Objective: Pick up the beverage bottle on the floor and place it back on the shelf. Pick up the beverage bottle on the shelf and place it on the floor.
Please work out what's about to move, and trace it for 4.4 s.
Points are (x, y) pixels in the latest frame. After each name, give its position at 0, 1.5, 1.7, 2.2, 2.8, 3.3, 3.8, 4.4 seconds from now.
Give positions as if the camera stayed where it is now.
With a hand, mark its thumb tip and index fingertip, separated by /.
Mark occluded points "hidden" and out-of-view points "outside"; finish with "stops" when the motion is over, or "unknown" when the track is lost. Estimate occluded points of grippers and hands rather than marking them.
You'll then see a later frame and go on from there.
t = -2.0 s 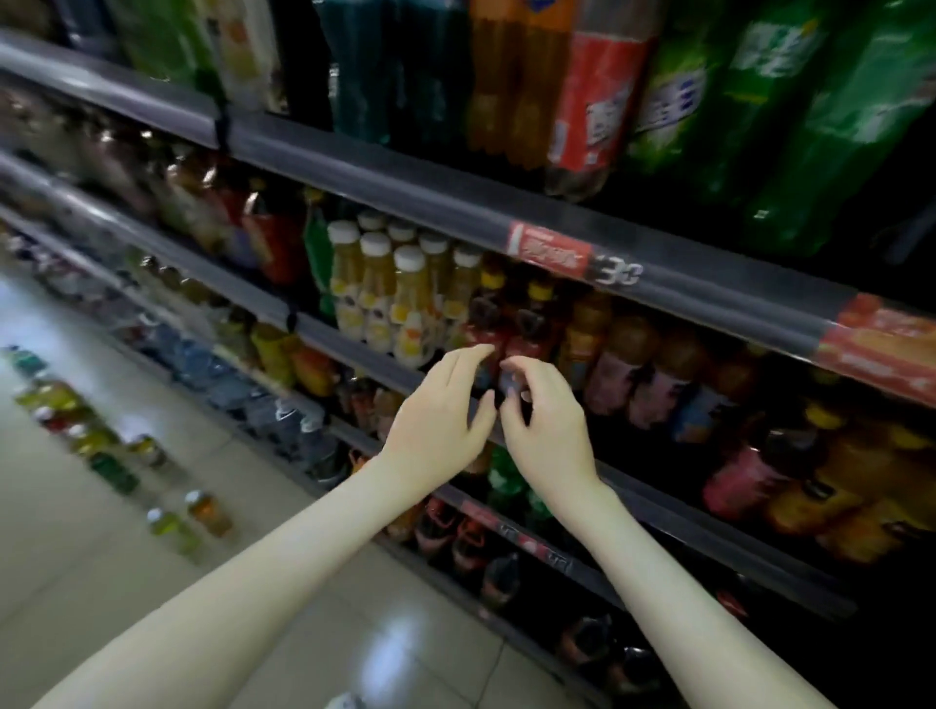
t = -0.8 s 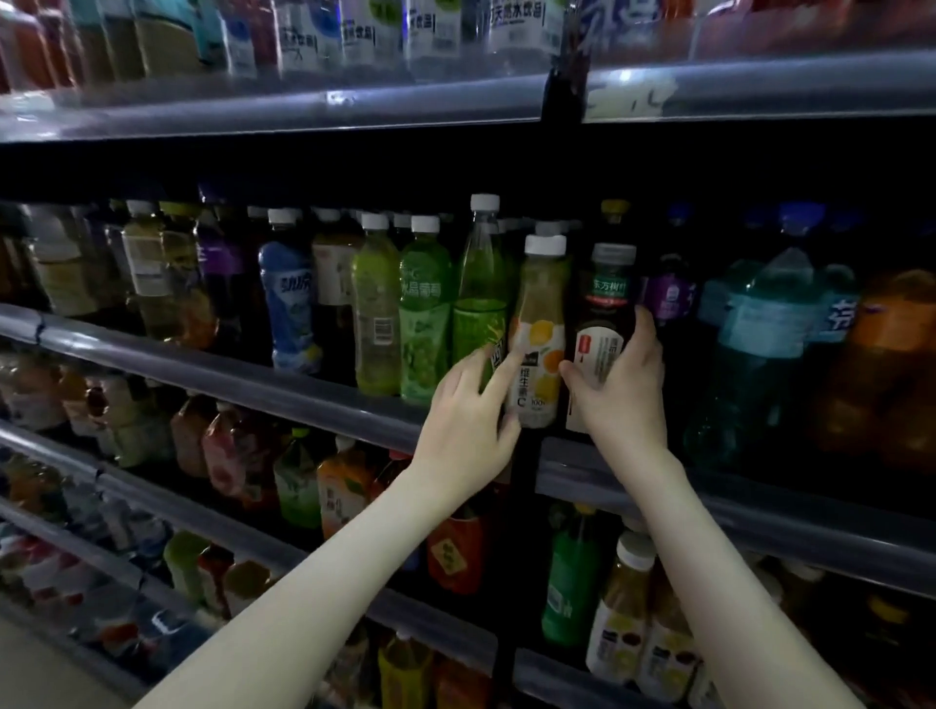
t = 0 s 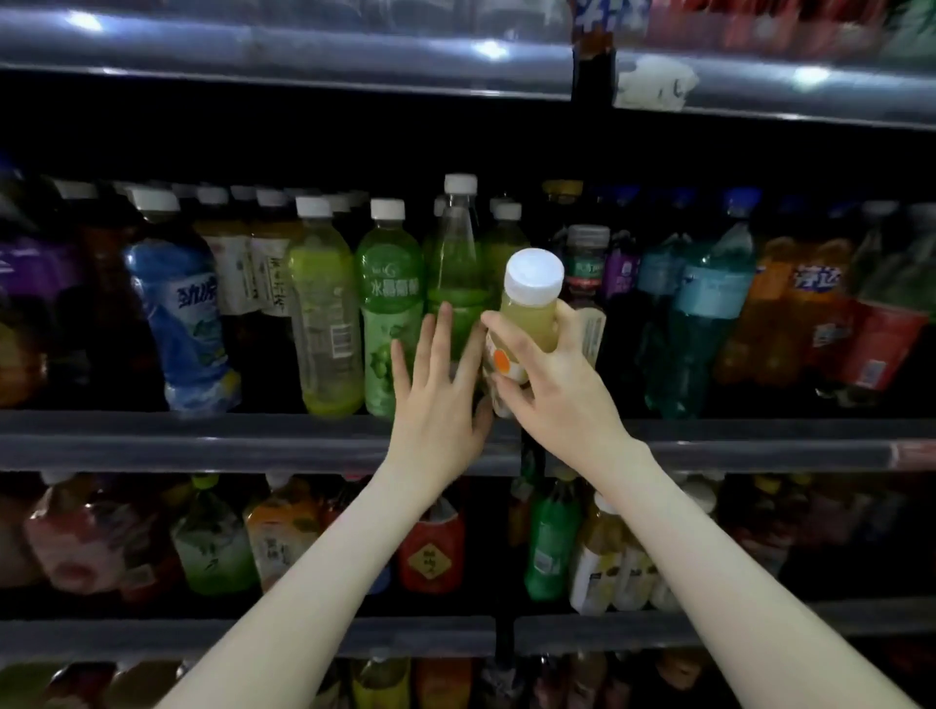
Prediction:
yellow juice bottle with white fruit label: (521, 330) (714, 539) (716, 539) (724, 537) stops
dark tea bottle with green neck band: (584, 310) (584, 310) (584, 310) (584, 310) (576, 322) (522, 436) outside outside
left hand: (482, 397)/(472, 319) (617, 614)/(618, 537) (628, 623)/(623, 539) (619, 592)/(606, 528) (483, 390)/(491, 332) (414, 616)/(386, 547) outside outside
right hand: (494, 374)/(484, 314) (712, 592)/(702, 521) (724, 598)/(707, 517) (663, 583)/(682, 525) (539, 344)/(600, 313) (454, 515)/(516, 432) outside outside

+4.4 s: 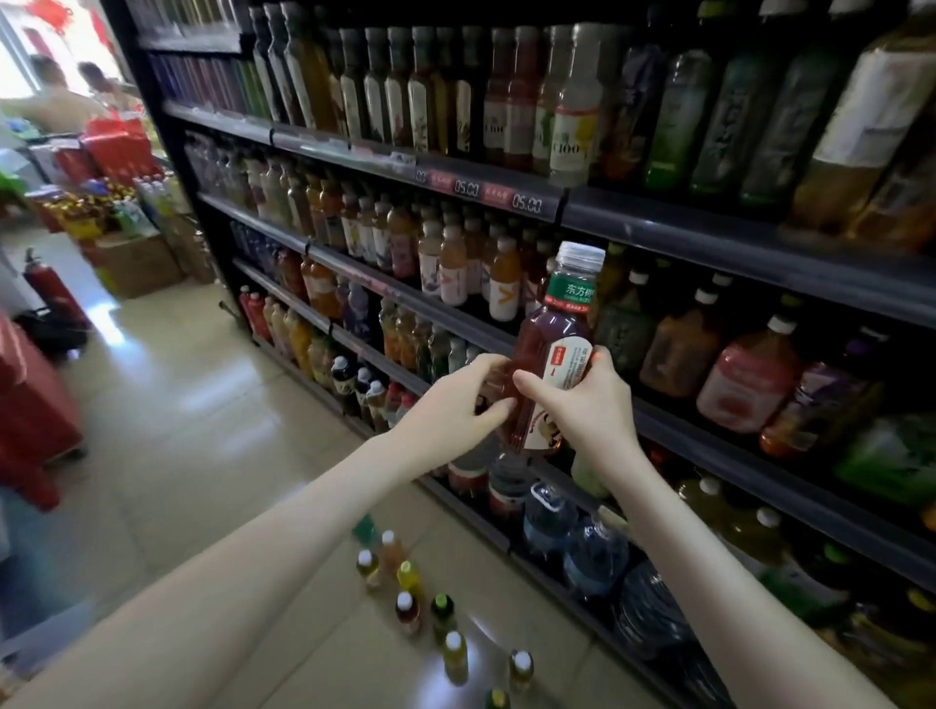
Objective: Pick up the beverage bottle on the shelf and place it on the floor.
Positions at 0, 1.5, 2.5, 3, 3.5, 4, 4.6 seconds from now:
dark tea bottle with green neck band: (553, 355) (442, 97) (438, 97) (438, 97) hidden hidden hidden
jasmine tea bottle with cream label: (866, 124) (866, 124) (866, 124) (878, 113) (923, 87) outside hidden
left hand: (514, 398)/(515, 358) (424, 143)/(419, 93) (624, 181)/(639, 123) (681, 191)/(705, 128) (796, 228)/(823, 122) outside outside
right hand: (521, 372)/(562, 358) (422, 115)/(471, 104) (750, 167)/(842, 116) (800, 166)/(890, 155) (808, 147)/(919, 108) outside outside

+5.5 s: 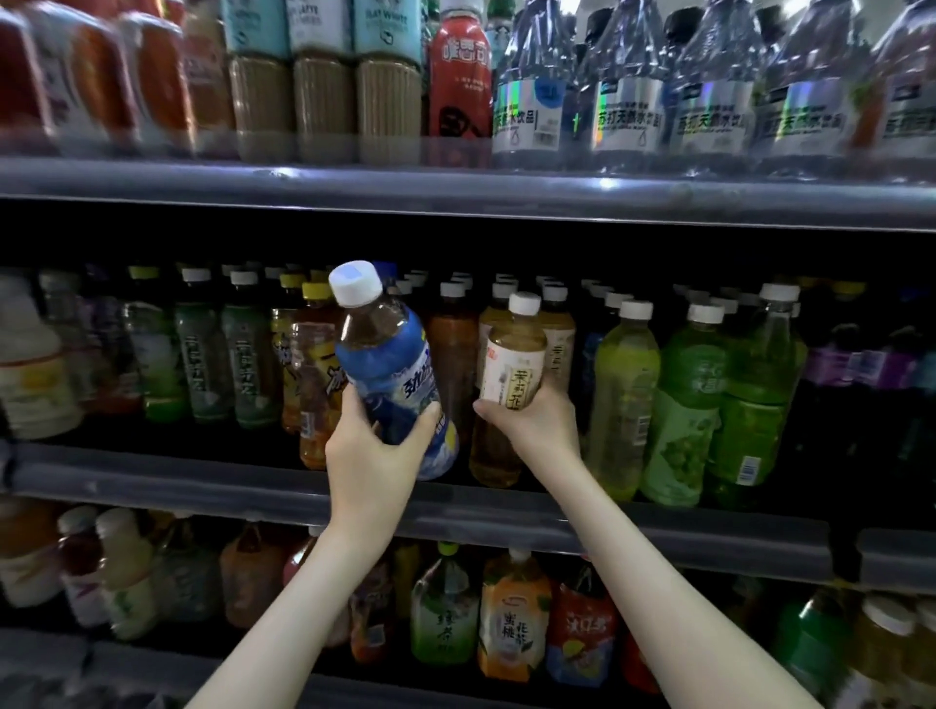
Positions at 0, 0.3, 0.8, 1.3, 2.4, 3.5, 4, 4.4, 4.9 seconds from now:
jasmine tea bottle with cream label: (510, 387) (494, 380) stops
blue-label iced tea bottle: (395, 373) (392, 389) (645, 409) (811, 457) (614, 395) stops
lime-green tea bottle: (623, 402) (623, 402) (623, 402) (620, 397) (446, 445) (368, 562) (308, 473) (347, 475) (391, 461)
left hand: (434, 410)/(393, 377) (430, 424)/(387, 392) (655, 494)/(635, 411) (655, 417)/(588, 384) (500, 479)/(442, 432) (385, 622)/(358, 516) (209, 478)/(211, 409) (310, 423)/(269, 339) (339, 409)/(272, 327)
right hand: (474, 400)/(511, 370) (460, 400)/(501, 369) (617, 469)/(640, 421) (776, 485)/(814, 444) (586, 442)/(644, 379) (330, 639)/(348, 544) (274, 482)/(318, 448) (316, 475)/(363, 449) (359, 457)/(406, 436)

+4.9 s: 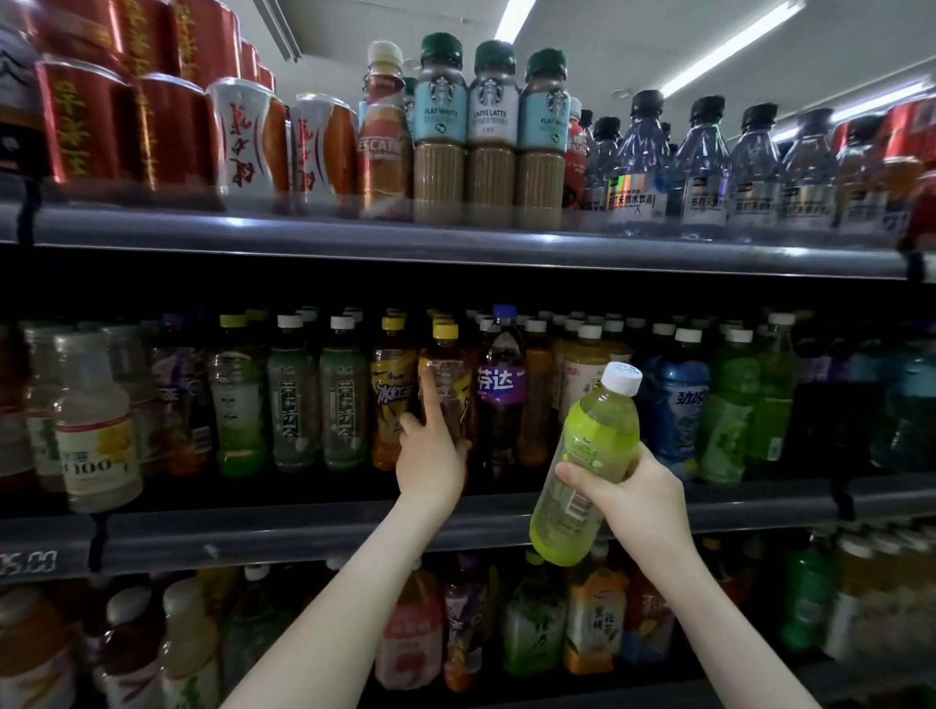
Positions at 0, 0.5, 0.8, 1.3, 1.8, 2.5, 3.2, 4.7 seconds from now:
lime-green tea bottle: (585, 466) (623, 461) (647, 465) (600, 463) (624, 436) (517, 409) (318, 423) (495, 409)
purple grape Fanta bottle: (500, 392) (500, 392) (500, 392) (500, 392) (506, 390) (362, 371) (95, 431) (423, 434)
left hand: (468, 437)/(419, 366) (537, 428)/(520, 360) (521, 431)/(501, 368) (526, 440)/(494, 375) (522, 436)/(477, 408) (395, 427)/(341, 389) (150, 489)/(100, 448) (460, 501)/(417, 446)
right hand: (559, 466)/(585, 445) (609, 460)/(628, 441) (635, 462)/(650, 445) (587, 466)/(599, 444) (604, 442)/(626, 426) (478, 420)/(503, 402) (269, 444)/(307, 412) (486, 432)/(522, 400)

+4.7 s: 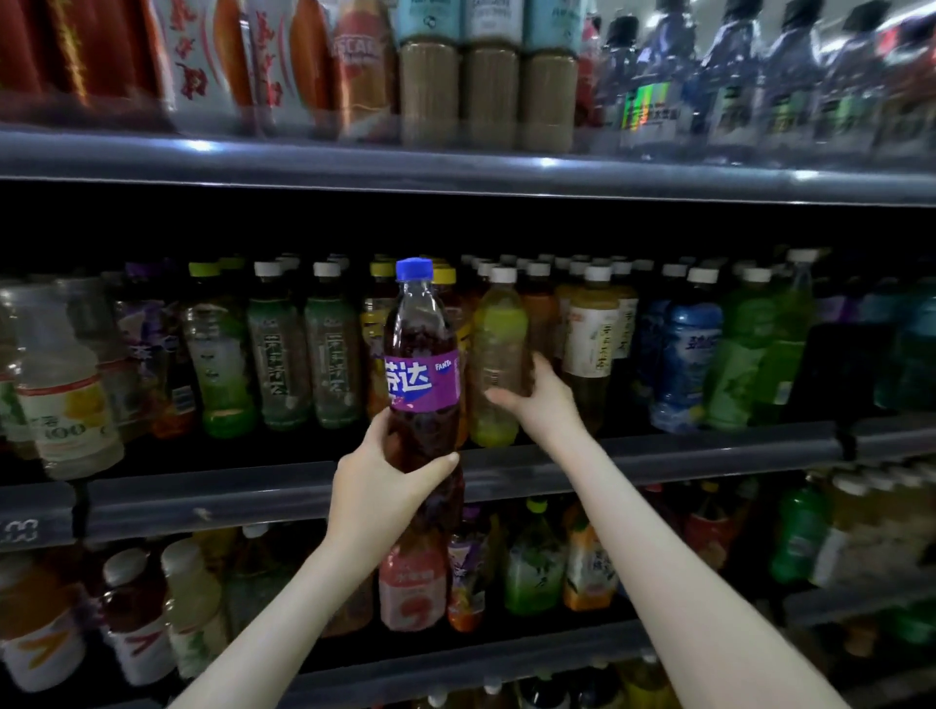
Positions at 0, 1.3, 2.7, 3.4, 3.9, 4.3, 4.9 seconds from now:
lime-green tea bottle: (497, 360) hidden (496, 361) (496, 361) (496, 361) (496, 361) (517, 348)
purple grape Fanta bottle: (423, 387) outside outside (875, 323) (882, 322) stops
left hand: (464, 457)/(416, 400) outside (928, 357)/(924, 306) (846, 367)/(852, 331) (813, 385)/(793, 354) (596, 395)/(580, 343) (556, 384)/(501, 346)
right hand: (489, 383)/(526, 349) outside outside (859, 344)/(886, 310) (862, 378)/(929, 305) (736, 400)/(767, 327) (617, 383)/(613, 325)

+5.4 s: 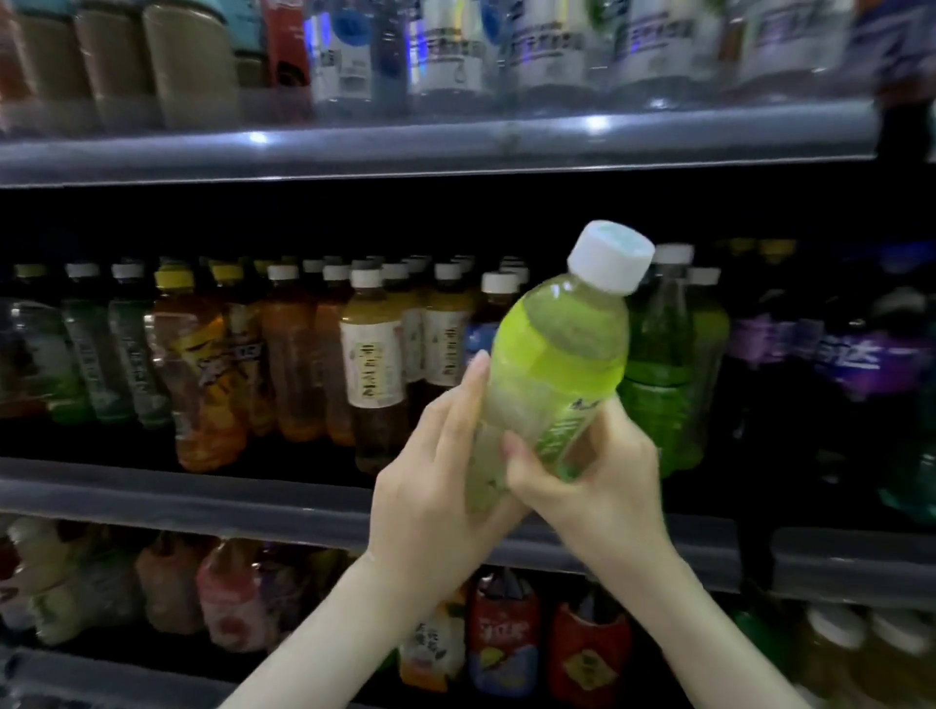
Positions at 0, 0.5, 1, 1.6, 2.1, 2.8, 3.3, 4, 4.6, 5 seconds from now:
lime-green tea bottle: (548, 373) (806, 390) (746, 399) (714, 396) stops
bright green soda bottle with white cap: (663, 365) (663, 365) (663, 365) (663, 365) (654, 382) outside outside outside outside outside
left hand: (543, 449)/(489, 352) (670, 425)/(643, 347) (673, 433)/(664, 351) (630, 426)/(594, 343) (587, 419)/(561, 336) (801, 485)/(824, 399) outside outside outside outside
right hand: (507, 442)/(539, 386) (769, 411)/(818, 391) (717, 415)/(766, 382) (676, 416)/(764, 354) (623, 354)/(634, 288) outside outside outside outside outside

